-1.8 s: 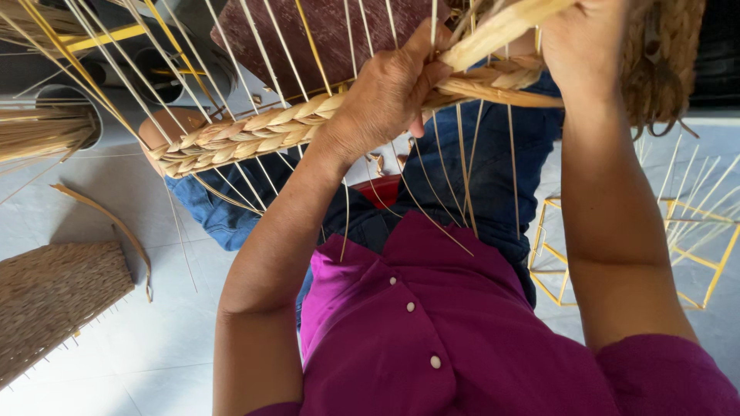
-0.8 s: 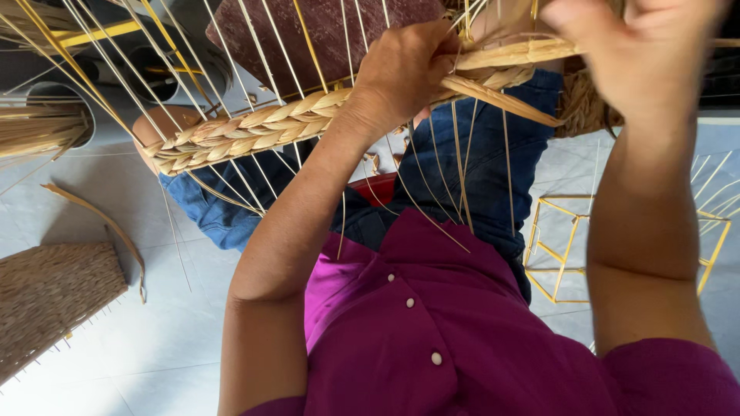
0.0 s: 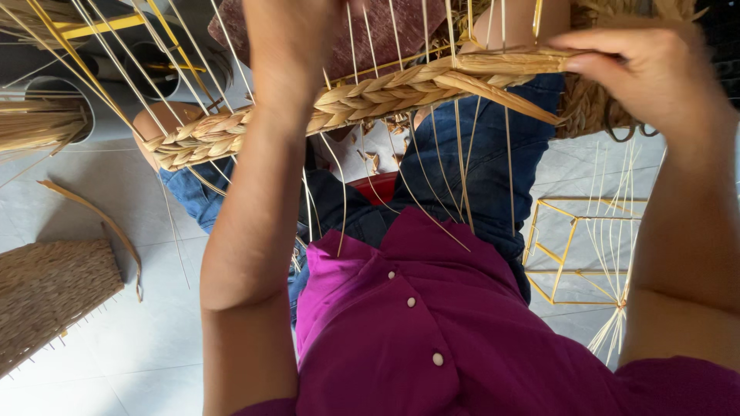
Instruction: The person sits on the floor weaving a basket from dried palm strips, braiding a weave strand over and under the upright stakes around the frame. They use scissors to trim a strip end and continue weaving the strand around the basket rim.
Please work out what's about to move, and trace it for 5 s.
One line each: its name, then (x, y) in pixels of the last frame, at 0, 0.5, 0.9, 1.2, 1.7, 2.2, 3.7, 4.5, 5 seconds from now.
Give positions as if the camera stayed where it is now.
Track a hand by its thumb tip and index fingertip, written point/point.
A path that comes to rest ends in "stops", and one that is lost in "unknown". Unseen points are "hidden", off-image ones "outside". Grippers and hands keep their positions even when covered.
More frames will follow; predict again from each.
dried palm weaving strip: (515, 61) (527, 57) (529, 67) (529, 67) (529, 67) (529, 67) (596, 1) (642, 38) (636, 66)
dried palm weaving strip: (503, 98) (506, 88) (490, 21) (518, 26) (482, 16) (534, 37) (582, 47) (564, 74) (564, 74)
left hand: outside (461, 43)/(451, 34) (475, 36)/(462, 39) (471, 59)/(464, 33) (462, 35)/(458, 33) (488, 36)/(493, 20) (504, 37)/(489, 31) (500, 50)/(495, 33) (493, 39)/(489, 27)
right hand: (569, 64)/(562, 39) (541, 90)/(545, 85) (571, 43)/(566, 39) (500, 16)/(499, 11) outside/(620, 17) (558, 39)/(558, 30) (626, 43)/(609, 20) unknown

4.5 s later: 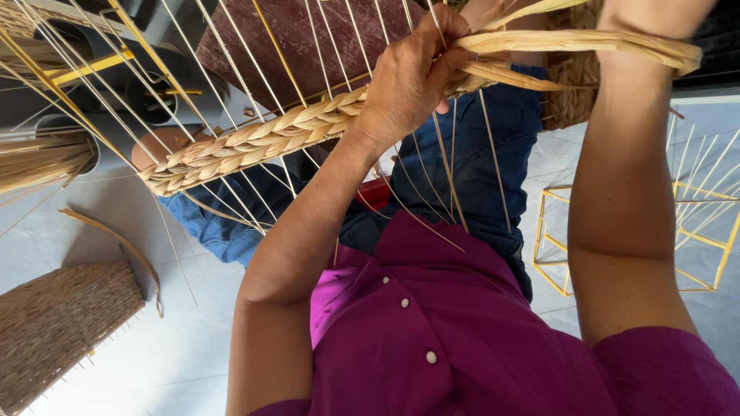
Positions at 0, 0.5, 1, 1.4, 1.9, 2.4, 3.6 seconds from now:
dried palm weaving strip: (567, 42) (578, 65) (492, 9) (544, 50) (513, 50) (528, 45) (521, 49)
left hand: (469, 51)/(463, 35) (463, 40)/(459, 29) (459, 32)/(448, 33) (466, 40)/(466, 28) (449, 24)/(441, 21) (479, 33)/(473, 6) (487, 13)/(470, 23)

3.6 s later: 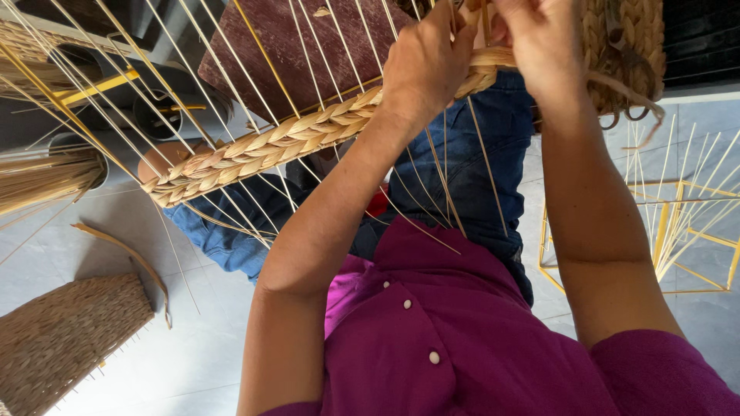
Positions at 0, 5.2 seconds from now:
woven basket on yellow wire frame: (318, 127) (283, 139)
left hand: (473, 22)/(457, 32) outside
right hand: outside (57, 85)/outside

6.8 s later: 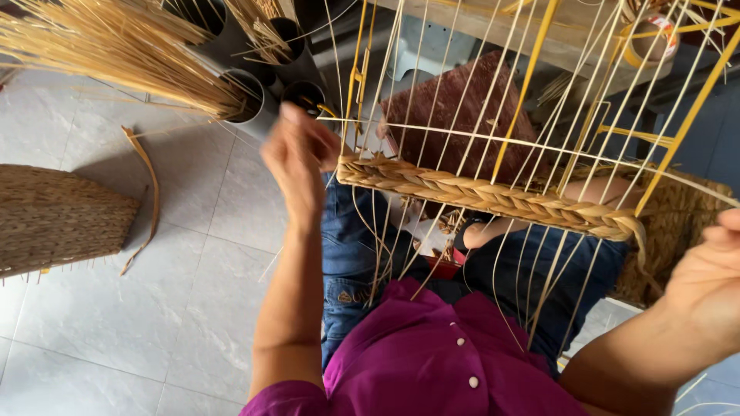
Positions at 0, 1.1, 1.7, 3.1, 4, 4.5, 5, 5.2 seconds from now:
woven basket on yellow wire frame: (486, 196) (486, 196) (486, 196) (486, 196) (486, 196) (489, 207) (443, 196) (441, 196)
dried palm weaving strip: hidden (671, 288) (671, 288) (671, 288) (671, 288) (671, 288) (650, 249) (643, 248)
thin pale reed stick: (520, 142) (515, 314) (522, 321) (497, 206) (730, 303) (646, 222) hidden hidden
left hand: (306, 109)/(324, 121) (507, 251)/(519, 244) (521, 259)/(534, 243) (447, 174)/(463, 180) (541, 204)/(554, 201) (639, 215)/(659, 210) (607, 208)/(646, 202) (606, 207)/(645, 204)
right hand: outside/(739, 241) (555, 205)/(554, 192) (538, 219)/(540, 208) (565, 250)/(563, 249) outside (646, 235)/(649, 238) (622, 226)/(624, 221) (624, 229)/(628, 221)

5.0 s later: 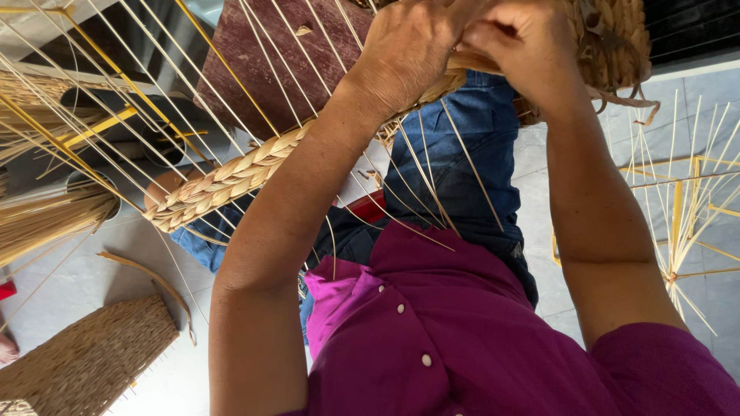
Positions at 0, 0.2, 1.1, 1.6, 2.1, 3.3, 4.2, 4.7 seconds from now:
woven basket on yellow wire frame: (289, 148) (290, 147) (301, 141) (301, 141) (298, 142) (301, 141) (304, 139) (292, 141)
dried palm weaving strip: (474, 60) (476, 60) (465, 53) (459, 46) (456, 41) (441, 43) (413, 47) (368, 118)
dried palm weaving strip: hidden hidden hidden hidden hidden (478, 12) (477, 3) (400, 31)
left hand: (447, 26)/outside (448, 25)/outside (456, 8)/(446, 8) (444, 10)/(447, 5) (438, 28)/(448, 5) (442, 11)/(432, 1) (432, 67)/(432, 45) (350, 176)/(360, 175)
right hand: (475, 34)/(474, 25) (486, 33)/(481, 20) (476, 53)/(471, 38) (474, 45)/(469, 36) (473, 39)/(478, 17) (462, 49)/(450, 25) outside unknown

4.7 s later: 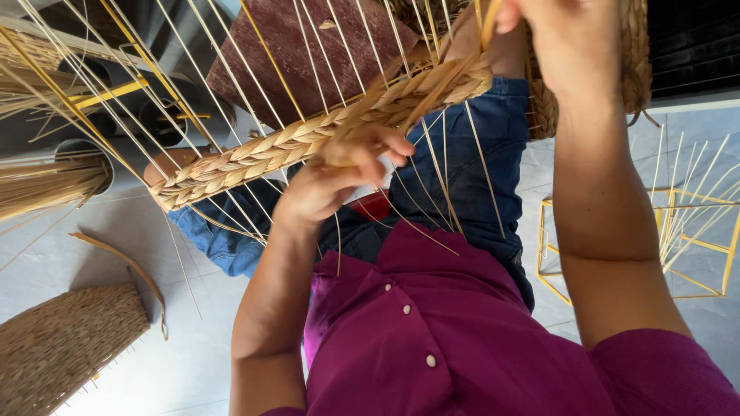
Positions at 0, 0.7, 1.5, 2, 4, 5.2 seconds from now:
dried palm weaving strip: (399, 116) (415, 118) stops
dried palm weaving strip: (426, 39) (337, 59) (327, 71) (309, 89) stops
thin pale reed stick: hidden hidden (375, 65) (462, 22) hidden hidden
left hand: (370, 172)/(381, 171) (369, 184)/(388, 166) (440, 44)/(450, 28) (402, 70)/(397, 75) (305, 163)/(311, 140) unknown

